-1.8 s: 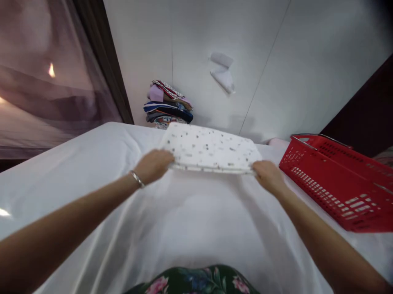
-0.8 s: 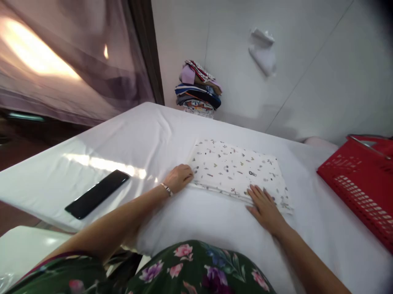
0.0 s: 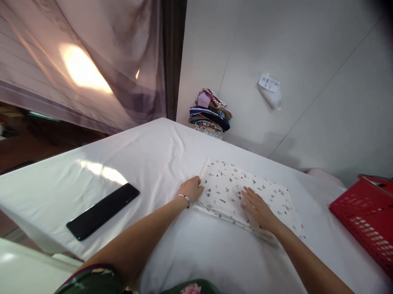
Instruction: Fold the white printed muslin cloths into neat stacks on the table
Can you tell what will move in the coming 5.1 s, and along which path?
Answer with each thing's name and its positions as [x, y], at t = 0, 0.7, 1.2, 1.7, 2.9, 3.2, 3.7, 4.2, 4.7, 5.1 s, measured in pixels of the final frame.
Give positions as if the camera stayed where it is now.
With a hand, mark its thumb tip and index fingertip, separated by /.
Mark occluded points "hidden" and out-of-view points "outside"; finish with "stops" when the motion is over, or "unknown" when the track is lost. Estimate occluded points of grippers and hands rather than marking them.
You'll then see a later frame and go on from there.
white printed muslin cloth: [246, 196] [246, 196] [246, 196] [246, 196] [246, 195] [244, 195] [245, 195] [246, 195] [255, 198] [252, 198]
left hand: [202, 187]/[199, 186] [201, 196]/[194, 200] [201, 196]/[190, 200] [203, 190]/[194, 190] [213, 197]/[211, 185] [213, 198]/[211, 185] [214, 200]/[216, 190] [215, 209]/[218, 200] [215, 206]/[215, 205] [226, 217]/[227, 210]
right hand: [243, 204]/[239, 192] [206, 166]/[208, 161] [204, 176]/[207, 169] [249, 201]/[248, 190] [299, 218]/[300, 207] [301, 224]/[304, 217] [303, 232]/[307, 239] [305, 233]/[313, 239] [304, 241]/[312, 249] [302, 240]/[310, 247]

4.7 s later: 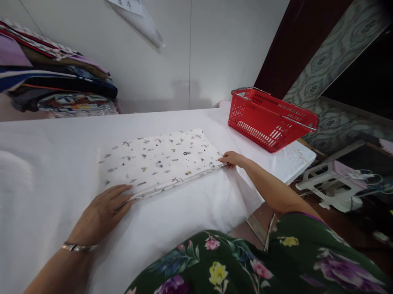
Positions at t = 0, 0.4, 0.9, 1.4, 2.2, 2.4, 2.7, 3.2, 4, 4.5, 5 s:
left hand: [129, 202]/[134, 198] [148, 199]/[149, 191] [156, 192]/[158, 189] [157, 192]/[158, 189] [135, 189]/[128, 179] [135, 192]/[128, 180] [135, 169]/[125, 160] [133, 172]/[125, 161] [134, 172]/[126, 161] [126, 164]/[122, 161] [109, 149]/[103, 151]
right hand: [216, 161]/[222, 162] [216, 161]/[221, 161] [216, 161]/[220, 160] [219, 161]/[222, 151] [185, 178]/[181, 166] [186, 179]/[182, 169] [173, 150]/[172, 141] [186, 137]/[190, 132] [198, 132]/[201, 133] [189, 136]/[190, 131] [188, 142]/[189, 136]

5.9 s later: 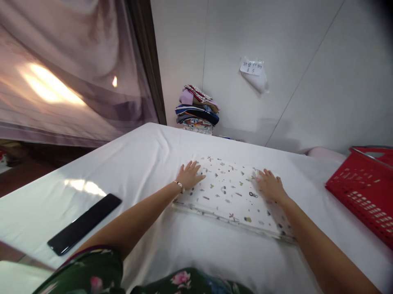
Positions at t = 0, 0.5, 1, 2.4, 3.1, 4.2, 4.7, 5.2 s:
white printed muslin cloth: [230, 193] [230, 193] [230, 193] [232, 196] [233, 199] [235, 201] [233, 201] [232, 199]
left hand: [204, 178]/[200, 168] [199, 194]/[198, 181] [183, 190]/[182, 183] [181, 198]/[174, 205] [178, 200]/[180, 200] [174, 207]/[177, 205] [176, 205]/[176, 204] [181, 196]/[177, 192]
right hand: [258, 181]/[258, 175] [255, 197]/[255, 189] [261, 208]/[260, 199] [262, 212]/[260, 205] [196, 202]/[194, 204] [184, 204]/[182, 202] [180, 209]/[183, 205] [181, 206]/[182, 205]

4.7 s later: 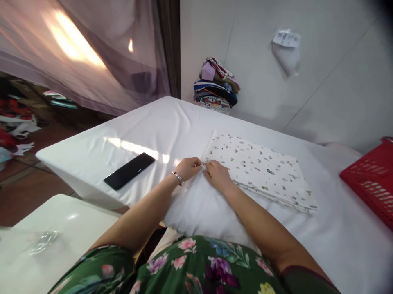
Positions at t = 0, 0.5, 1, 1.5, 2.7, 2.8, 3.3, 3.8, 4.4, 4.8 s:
white printed muslin cloth: [255, 169] [253, 167] [248, 164] [249, 165] [248, 163] [248, 163] [248, 163] [244, 162] [241, 161] [241, 160]
left hand: [201, 167]/[201, 167] [206, 161]/[201, 158] [201, 164]/[201, 158] [213, 169]/[215, 164] [223, 174]/[230, 178] [225, 174]/[230, 176] [226, 174]/[226, 176] [227, 177]/[230, 171] [227, 176]/[227, 173] [228, 173]/[227, 173]
right hand: [205, 171]/[206, 170] [205, 169]/[205, 169] [242, 185]/[240, 183] [256, 188]/[251, 185] [256, 188]/[250, 182] [255, 187]/[250, 183] [255, 188]/[250, 188] [267, 193]/[260, 188] [307, 206]/[300, 199] [306, 208]/[300, 200]

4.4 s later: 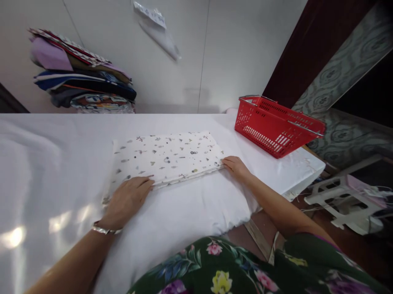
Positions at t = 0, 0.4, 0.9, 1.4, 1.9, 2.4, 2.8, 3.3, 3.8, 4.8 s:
left hand: [151, 188]/[153, 183] [150, 186]/[152, 185] [150, 187]/[153, 182] [153, 188]/[155, 178] [152, 183]/[152, 185] [152, 183]/[152, 187] [165, 185]/[169, 180] [167, 183]/[175, 181] [174, 182]/[176, 178] [169, 181]/[174, 181]
right hand: [224, 166]/[220, 163] [225, 167]/[220, 164] [228, 162]/[224, 163] [228, 165]/[224, 165] [228, 163]/[226, 165] [216, 171]/[211, 168] [209, 169]/[206, 169] [212, 175]/[208, 174] [211, 168]/[207, 169] [211, 171]/[208, 173]

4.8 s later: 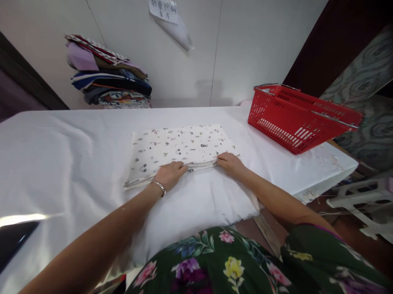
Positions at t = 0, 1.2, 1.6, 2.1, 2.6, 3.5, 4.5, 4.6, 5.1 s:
white printed muslin cloth: [182, 149] [182, 149] [181, 149] [181, 150] [180, 141] [181, 148] [184, 147] [185, 147] [189, 147]
left hand: [180, 170]/[184, 171] [185, 169]/[187, 170] [183, 167]/[186, 163] [186, 166]/[189, 158] [176, 158]/[182, 154] [179, 170]/[187, 166] [181, 169]/[189, 161] [181, 169]/[189, 160] [169, 165]/[177, 155]
right hand: [221, 163]/[217, 165] [221, 159]/[217, 160] [220, 163]/[216, 159] [233, 158]/[228, 154] [238, 148]/[234, 144] [237, 158]/[232, 155] [244, 149]/[237, 146] [244, 148]/[237, 144] [244, 152]/[238, 150]

